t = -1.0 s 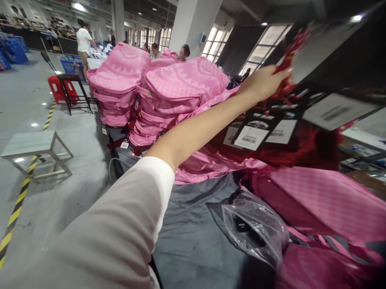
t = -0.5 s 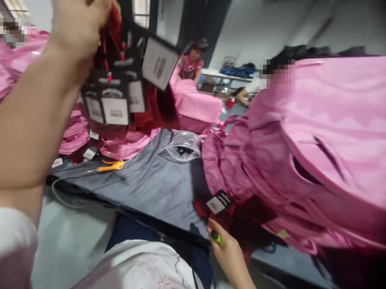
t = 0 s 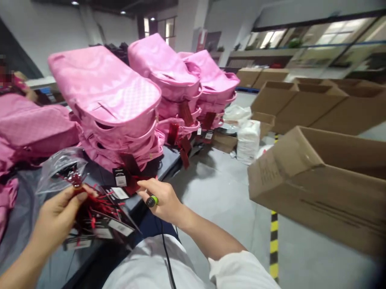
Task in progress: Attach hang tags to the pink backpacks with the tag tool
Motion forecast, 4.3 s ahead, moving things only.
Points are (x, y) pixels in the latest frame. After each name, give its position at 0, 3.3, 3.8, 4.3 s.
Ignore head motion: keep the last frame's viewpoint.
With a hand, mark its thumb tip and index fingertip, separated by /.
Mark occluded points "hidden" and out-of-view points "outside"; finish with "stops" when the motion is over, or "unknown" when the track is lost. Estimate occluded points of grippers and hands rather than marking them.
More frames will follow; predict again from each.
bunch of red and black hang tags: hidden (246, 127) (232, 159) (246, 163)
green and black pen-shaped tool: (152, 201) (306, 196) (340, 201) (381, 209)
pink backpack: hidden (354, 179) (347, 179) (363, 178)
right hand: (140, 192)/(135, 186) (316, 201)/(326, 176) (347, 209)/(354, 183) (379, 207)/(374, 192)

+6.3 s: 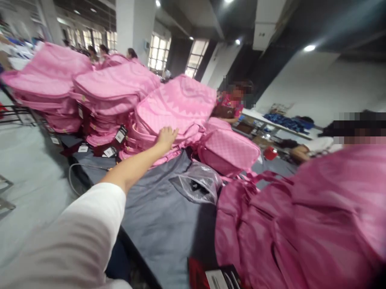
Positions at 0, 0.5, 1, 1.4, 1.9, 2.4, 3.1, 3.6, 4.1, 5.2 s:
green and black pen-shaped tool: hidden hidden (172, 268) (154, 229) (161, 280) (152, 279) (184, 255) (183, 251) (182, 249) (169, 271)
pink backpack: (176, 106) (159, 81) (143, 220) (147, 210) (144, 217) (139, 213) (141, 199) (143, 197) (142, 197) (139, 256)
left hand: (177, 143)/(178, 130) (113, 55)/(124, 83) (90, 211)/(100, 201) (124, 275)/(143, 251) (180, 241)/(184, 229) (177, 197)/(172, 183) (164, 232)/(164, 222) (168, 229)/(165, 221) (168, 227)/(166, 222) (150, 237)/(152, 228)

